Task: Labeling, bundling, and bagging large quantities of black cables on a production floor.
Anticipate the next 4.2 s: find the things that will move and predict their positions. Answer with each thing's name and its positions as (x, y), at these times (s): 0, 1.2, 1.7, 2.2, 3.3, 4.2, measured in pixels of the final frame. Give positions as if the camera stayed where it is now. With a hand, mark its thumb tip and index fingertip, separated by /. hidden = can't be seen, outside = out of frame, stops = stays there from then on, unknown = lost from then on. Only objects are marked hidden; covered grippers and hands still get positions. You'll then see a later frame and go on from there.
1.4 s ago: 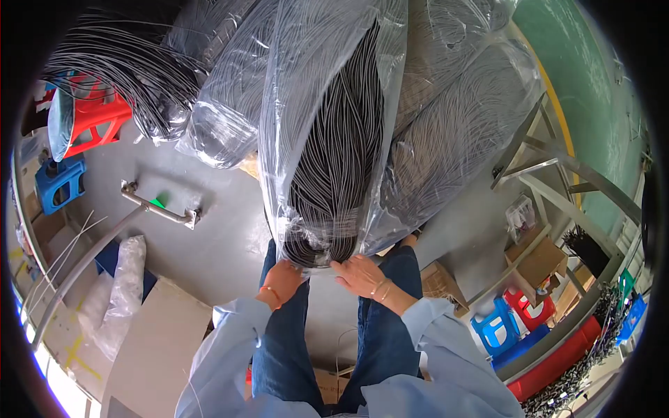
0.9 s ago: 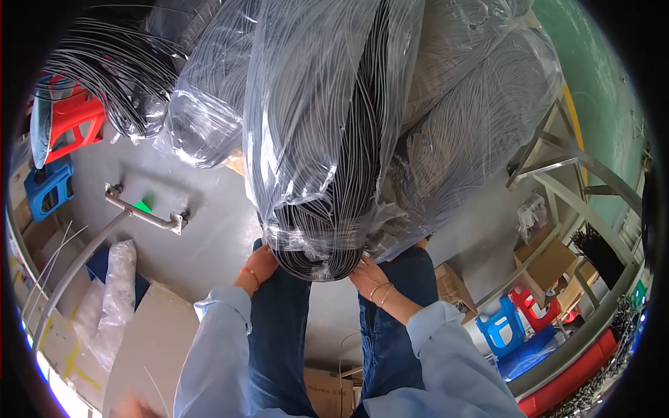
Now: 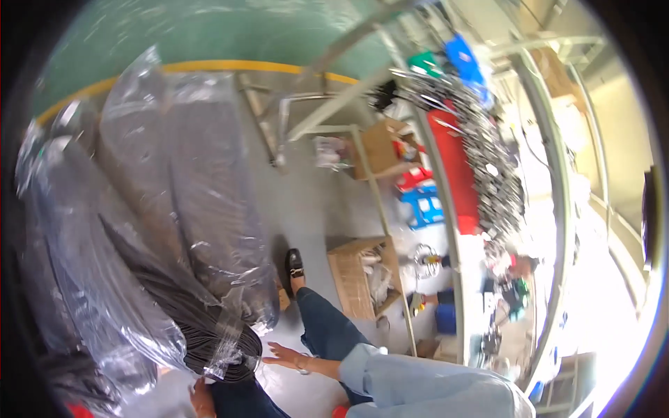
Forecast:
bundle of black cables: (167, 298) (209, 331) (209, 331) (209, 331) (169, 328) (189, 350)
left hand: (209, 383)/(208, 373) (235, 338)/(224, 327) (231, 340)/(218, 330) (258, 337)/(239, 327) (244, 387)/(241, 388) (239, 398)/(234, 397)
right hand: (266, 360)/(269, 342) (321, 392)/(321, 385) (313, 395)/(312, 387) (284, 405)/(283, 398) (243, 386)/(231, 379) (256, 375)/(255, 374)

